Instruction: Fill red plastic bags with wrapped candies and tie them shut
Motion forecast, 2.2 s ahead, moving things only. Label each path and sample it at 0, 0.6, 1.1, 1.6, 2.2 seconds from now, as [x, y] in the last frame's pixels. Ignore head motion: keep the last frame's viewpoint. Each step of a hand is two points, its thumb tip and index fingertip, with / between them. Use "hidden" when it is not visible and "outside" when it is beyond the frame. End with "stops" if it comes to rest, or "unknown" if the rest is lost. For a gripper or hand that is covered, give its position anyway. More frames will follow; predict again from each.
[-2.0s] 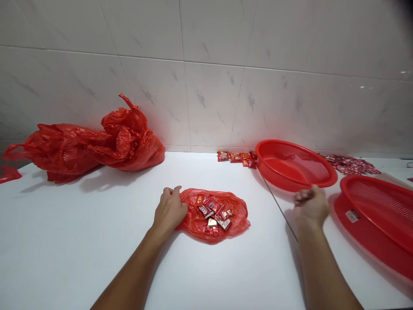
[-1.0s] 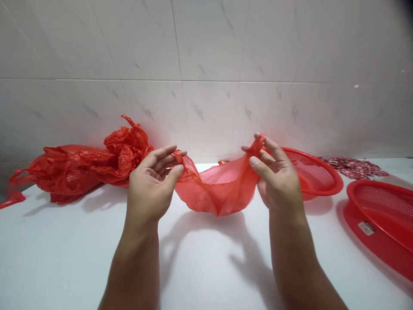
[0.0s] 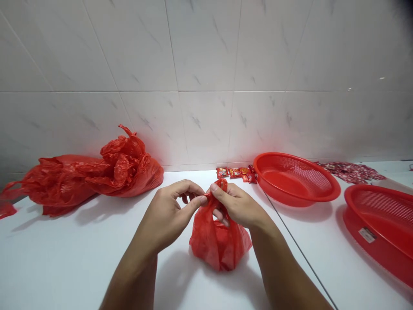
red plastic bag: [219, 239] [211, 229] [211, 223] [206, 212] [210, 238]
left hand: [206, 197]/[206, 202] [214, 201]/[222, 193] [208, 191]/[213, 191] [181, 187]/[177, 189] [206, 207]/[216, 187]
right hand: [211, 182]/[204, 205] [218, 197]/[208, 194] [210, 194]/[204, 189] [235, 192]/[242, 204] [213, 191]/[206, 212]

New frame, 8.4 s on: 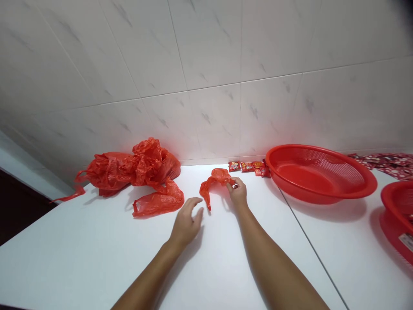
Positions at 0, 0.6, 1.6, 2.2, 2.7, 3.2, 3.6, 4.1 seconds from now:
red plastic bag: hidden [204, 182] [189, 188] [193, 194] [197, 200] [191, 198] [207, 200] [199, 204]
left hand: [199, 207]/[199, 200] [199, 204]/[198, 194] [202, 204]/[208, 194] [199, 198]/[198, 208] unknown

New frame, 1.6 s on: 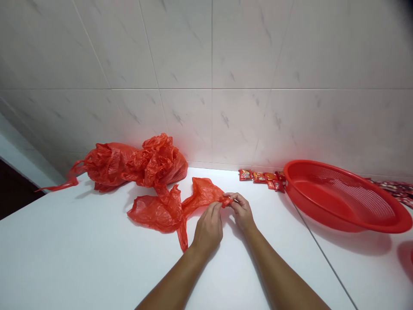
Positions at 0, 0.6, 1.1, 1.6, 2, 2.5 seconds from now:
red plastic bag: [202, 195] [205, 201] [210, 209] [202, 206] [219, 210] [208, 213]
left hand: [216, 215]/[222, 204] [213, 208]/[209, 217] unknown
right hand: [230, 202]/[230, 203] [238, 199]/[238, 200] [250, 199]/[252, 193] [205, 221]/[200, 215] [217, 219]/[217, 197] [214, 219]/[218, 199]

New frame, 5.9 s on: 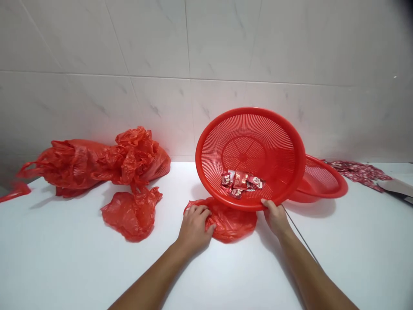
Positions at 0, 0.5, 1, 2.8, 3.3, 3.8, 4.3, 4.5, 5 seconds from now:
red plastic bag: [224, 221] [226, 220] [228, 225] [227, 222] [227, 222] [228, 222] [225, 214] [224, 197] [227, 206]
large red plastic colander: [250, 158] [258, 160] [243, 163] [392, 203] [397, 232] [387, 231] stops
bunch of wrapped candies: [241, 183] [245, 185] [239, 188] [227, 215] [227, 215] [225, 215] [227, 211] [221, 211] [236, 210]
left hand: [212, 225]/[213, 217] [212, 222]/[213, 215] [207, 212]/[208, 206] [204, 216]/[203, 199] [205, 214]/[202, 198] [199, 208]/[198, 197] [194, 197]/[188, 185] [183, 163]/[183, 160] [176, 166]/[176, 166]
right hand: [261, 198]/[258, 197] [267, 199]/[262, 198] [256, 206]/[254, 204] [363, 212]/[350, 205] [355, 207]/[346, 212] [258, 203]/[260, 211] [270, 194]/[262, 199] [279, 159]/[270, 167] [282, 150]/[269, 158]

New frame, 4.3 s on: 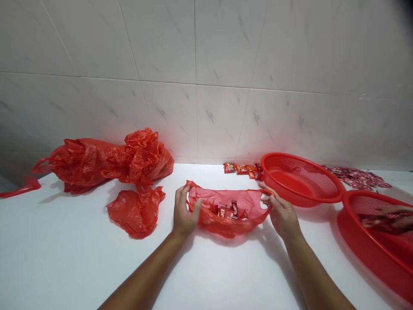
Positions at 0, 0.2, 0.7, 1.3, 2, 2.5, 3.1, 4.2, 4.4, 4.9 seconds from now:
red plastic bag: [226, 213] [226, 196] [230, 203] [223, 193] [223, 217] [228, 204] [219, 213] [229, 206] [234, 195] [225, 211]
bunch of wrapped candies: [228, 211] [223, 209] [238, 208] hidden hidden hidden hidden hidden hidden hidden
left hand: [197, 196]/[192, 185] [188, 163]/[189, 161] [182, 165]/[183, 165] [206, 166]/[202, 155] [218, 179]/[220, 183] [225, 191]/[232, 167] [224, 172]/[225, 177] [230, 181]/[219, 150] [237, 200]/[230, 167] [241, 221]/[230, 165]
right hand: [270, 195]/[262, 200] [279, 162]/[270, 169] [281, 153]/[269, 160] [232, 171]/[231, 158] [225, 168]/[224, 193] [229, 192]/[225, 195] [224, 173]/[223, 178] [232, 164]/[238, 182] [243, 156]/[245, 177] [259, 162]/[250, 186]

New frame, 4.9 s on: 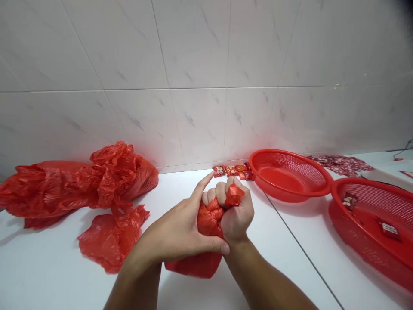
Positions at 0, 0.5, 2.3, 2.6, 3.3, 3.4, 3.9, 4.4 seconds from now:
red plastic bag: [111, 238] [111, 238] [111, 238] [135, 238] [224, 228] [226, 224] [216, 209] [226, 210]
left hand: [226, 245]/[212, 176] [214, 230]/[208, 234] unknown
right hand: [239, 173]/[233, 201] [232, 170]/[233, 194] [347, 161]/[347, 175] [342, 161]/[343, 175] unknown

